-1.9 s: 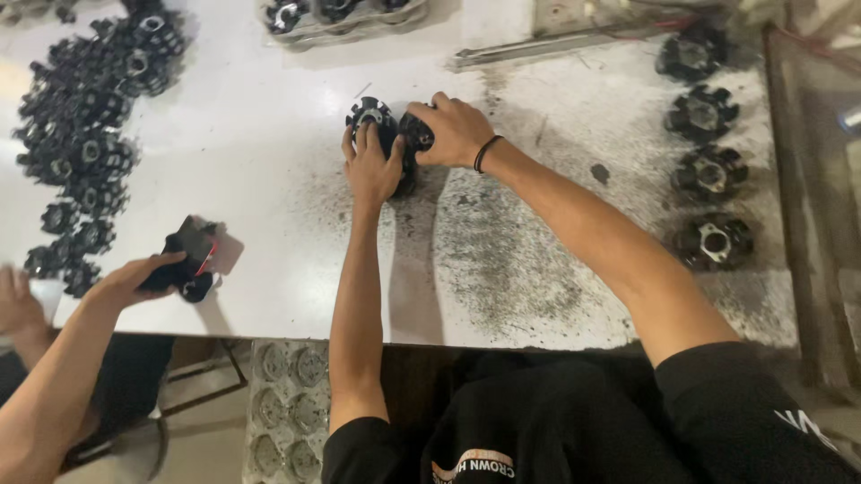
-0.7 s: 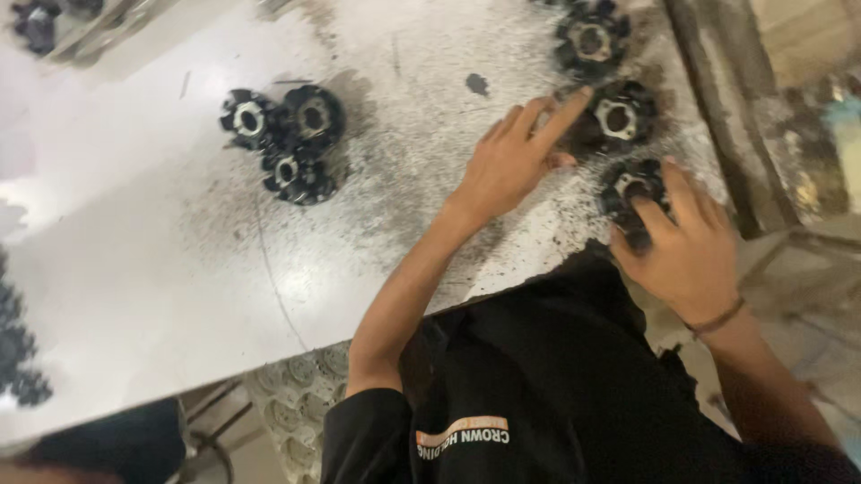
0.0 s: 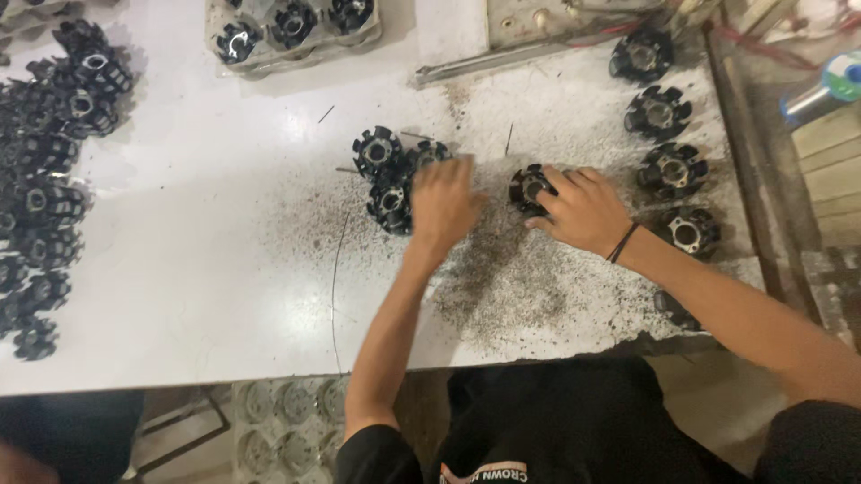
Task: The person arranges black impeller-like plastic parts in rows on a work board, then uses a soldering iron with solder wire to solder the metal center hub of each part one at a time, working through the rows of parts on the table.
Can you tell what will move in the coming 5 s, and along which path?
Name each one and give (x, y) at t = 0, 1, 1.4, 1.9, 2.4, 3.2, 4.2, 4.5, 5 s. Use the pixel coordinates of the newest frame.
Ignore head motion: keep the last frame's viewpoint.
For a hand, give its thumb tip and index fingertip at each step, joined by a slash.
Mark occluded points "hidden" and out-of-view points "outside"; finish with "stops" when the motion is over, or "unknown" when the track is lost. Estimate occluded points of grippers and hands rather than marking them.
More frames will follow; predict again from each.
black notched impeller-like part: (534, 190) (573, 72) stops
black notched impeller-like part: (428, 159) (580, 125) (573, 125) (578, 118) (584, 122) stops
black notched impeller-like part: (377, 151) (377, 151) (377, 151) (449, 150) (596, 191) (589, 174) (595, 179) stops
black notched impeller-like part: hidden hidden hidden hidden (390, 159) (508, 194) (604, 239) (607, 239) (611, 236)
black notched impeller-like part: (393, 204) (393, 204) (393, 204) (393, 204) (393, 204) (393, 204) (387, 199) (586, 316) (620, 297)
left hand: (490, 201)/(471, 160) (579, 95)/(575, 72) (456, 121)/(423, 83) (460, 161)/(453, 145) (573, 151)/(576, 128) (485, 211)/(503, 204) (412, 204)/(382, 198) (584, 342)/(575, 308) (544, 246)/(537, 211)
right hand: (538, 223)/(545, 193) (565, 151)/(571, 116) (571, 177)/(588, 137) (569, 148)/(584, 134) (596, 216)/(603, 198) (590, 200)/(600, 177) (600, 274)/(612, 244) (615, 275)/(618, 251) (606, 334)/(626, 306)

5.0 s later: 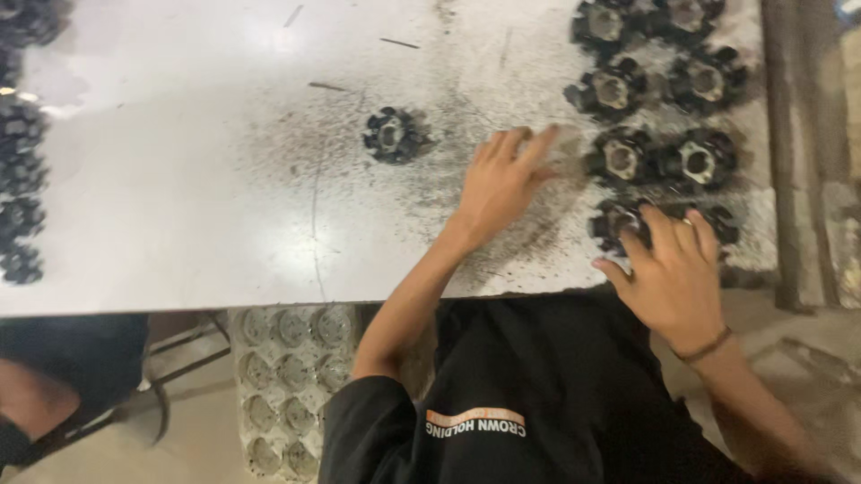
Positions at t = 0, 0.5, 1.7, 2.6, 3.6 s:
black notched impeller-like part: (391, 136) (503, 169) outside outside hidden
left hand: (546, 170)/(542, 129) (429, 189)/(417, 154) (560, 9)/outside (286, 251)/(230, 251) (84, 235)/(36, 247)
right hand: (603, 264)/(628, 236) (503, 200)/(496, 156) (573, 7)/outside unknown

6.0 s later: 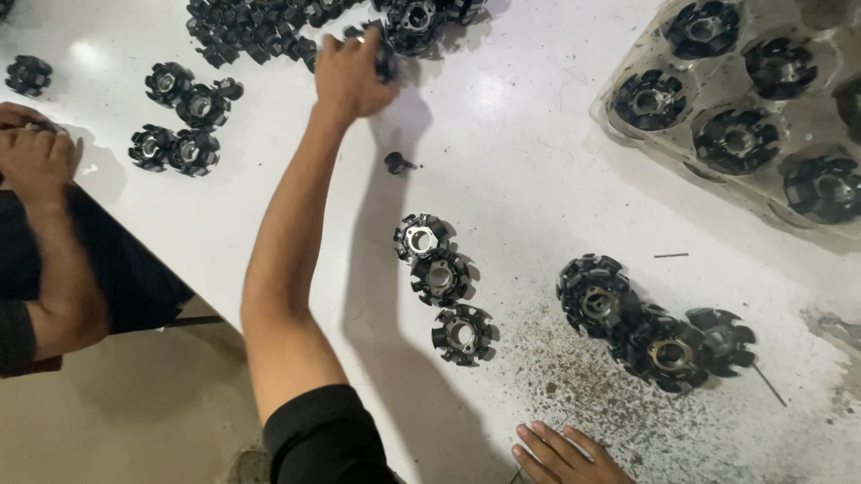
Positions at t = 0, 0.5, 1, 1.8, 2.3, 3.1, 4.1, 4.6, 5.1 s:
black notched impeller-like part: hidden hidden hidden hidden hidden (739, 356) (739, 356) outside outside
right hand: (536, 482)/(521, 447) (534, 471)/(521, 433) (523, 479)/(512, 444) outside/(560, 467) (664, 440)/(666, 383) outside outside outside outside

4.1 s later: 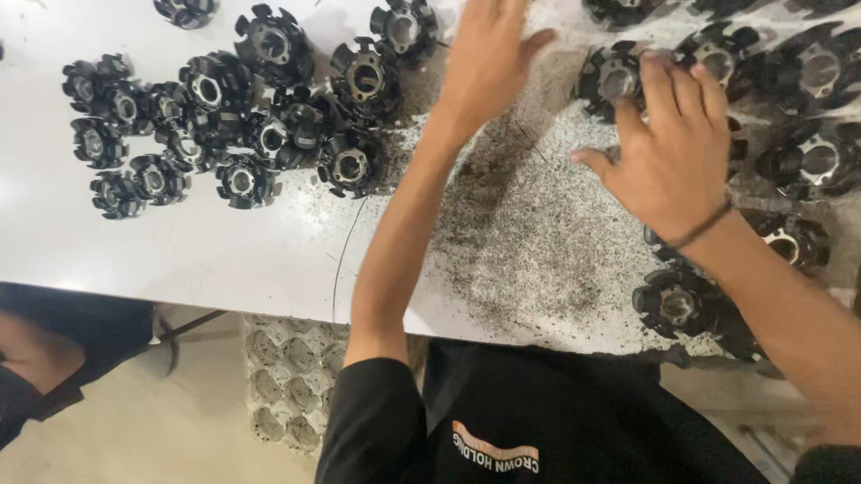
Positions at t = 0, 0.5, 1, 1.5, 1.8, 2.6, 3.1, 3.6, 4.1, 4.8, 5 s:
black notched impeller-like part: (402, 27) (611, 187) (607, 154) (604, 146) (612, 163) stops
black notched impeller-like part: (363, 75) (363, 75) (363, 75) (399, 80) (594, 251) (602, 239) (606, 231) (610, 236) (607, 235) stops
black notched impeller-like part: hidden hidden hidden hidden (370, 92) (390, 82) (511, 206) (592, 297) stops
black notched impeller-like part: hidden hidden hidden hidden hidden hidden (466, 155) (466, 155) (504, 171) (523, 25) outside
black notched impeller-like part: (350, 164) (350, 164) (350, 164) (350, 164) (350, 164) (350, 164) (350, 164) (350, 164) (349, 147) (527, 111) (531, 85)
right hand: (584, 156)/(627, 101) (606, 121)/(621, 85) (586, 191)/(611, 156) (583, 178)/(603, 142) (610, 218)/(608, 180) (584, 259)/(609, 225) (589, 251)/(608, 214) (577, 326)/(602, 302) (512, 200)/(519, 167) (529, 164)/(547, 131) (508, 127)/(550, 91)

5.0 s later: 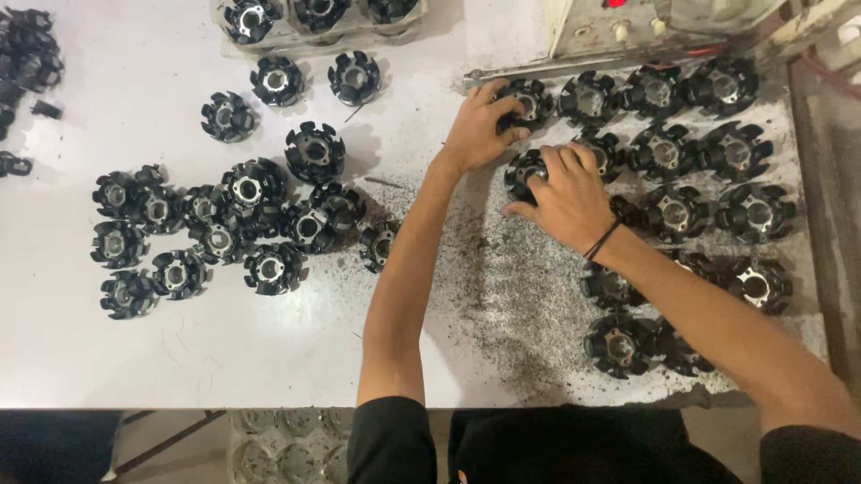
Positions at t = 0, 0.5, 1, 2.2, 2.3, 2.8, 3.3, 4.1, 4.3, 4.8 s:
black notched impeller-like part: (522, 105) (527, 127) stops
black notched impeller-like part: (354, 77) (357, 72) (532, 248) (527, 221) (527, 221) (534, 242) (542, 311) stops
black notched impeller-like part: (381, 246) (381, 246) (381, 246) (531, 306) (534, 308) (537, 293) (541, 294) stops
black notched impeller-like part: hidden hidden (335, 205) (335, 205) (335, 205) (335, 205) (331, 207) (550, 347) (550, 347) (615, 342)
black notched impeller-like part: (308, 227) (308, 227) (308, 227) (308, 227) (308, 227) (308, 227) (308, 227) (308, 227) (324, 230) (448, 227)
left hand: (526, 138)/(521, 112) (396, 95)/(364, 73) (517, 218)/(512, 214) (544, 314)/(522, 291) (523, 293)/(513, 275) (525, 246)/(525, 225) (349, 199)/(339, 184) (539, 310)/(545, 279) (394, 228)/(361, 210) (432, 243)/(419, 212)
right hand: (508, 210)/(538, 180) (522, 203)/(535, 175) (543, 215)/(538, 184) (546, 278)/(538, 249) (541, 319)/(541, 286) (544, 313)/(549, 289) (541, 318)/(549, 283) (548, 381)/(559, 349) (545, 367)/(558, 333) (464, 254)/(465, 218)

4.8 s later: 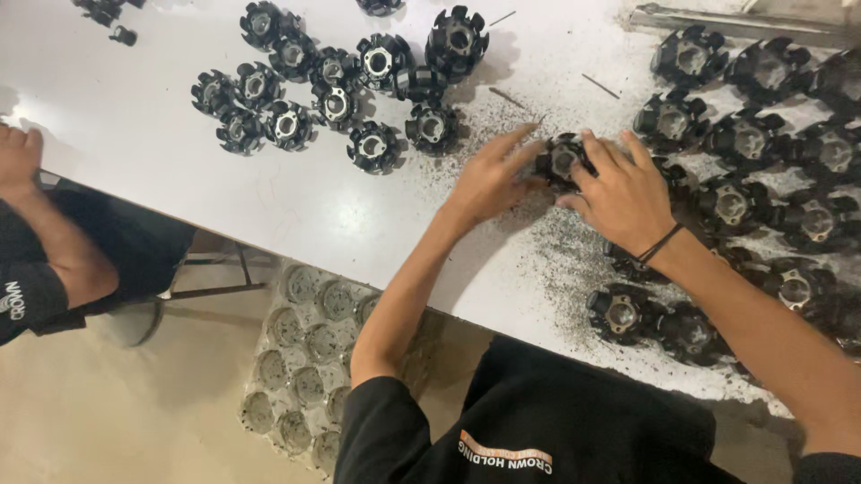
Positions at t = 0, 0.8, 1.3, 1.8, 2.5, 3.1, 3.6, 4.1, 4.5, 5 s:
black notched impeller-like part: (565, 161) (621, 62) (693, 55) stops
black notched impeller-like part: (432, 128) (600, 131) (674, 118) (674, 118) (674, 118) (674, 118) (674, 118) (674, 118) hidden hidden
black notched impeller-like part: (457, 40) (457, 40) (463, 36) (576, 182) (587, 165) (591, 169) stops
black notched impeller-like part: hidden hidden hidden (498, 82) (573, 210) (571, 228) (578, 228) (572, 231) stops
black notched impeller-like part: hidden hidden hidden hidden (498, 81) (501, 159) (563, 290) stops
black notched impeller-like part: (418, 82) (418, 82) (418, 82) (418, 82) (418, 82) (418, 82) (418, 82) (418, 82) (418, 82) (477, 33)
left hand: (528, 182)/(530, 145) (607, 104)/(614, 77) (473, 64)/(468, 25) (560, 172)/(554, 146) (574, 223)/(553, 196) (527, 187)/(503, 170) (574, 321)/(557, 285) (583, 251)/(567, 226) (653, 94)/(639, 34) (489, 79)/(477, 51)
right hand: (562, 201)/(576, 166) (586, 177)/(606, 151) (591, 165)/(614, 128) (582, 200)/(594, 167) (600, 197)/(597, 172) (576, 267)/(584, 235) (589, 266)/(589, 238) (595, 188)/(594, 177) (669, 115)/(662, 98) (525, 100)/(493, 38)

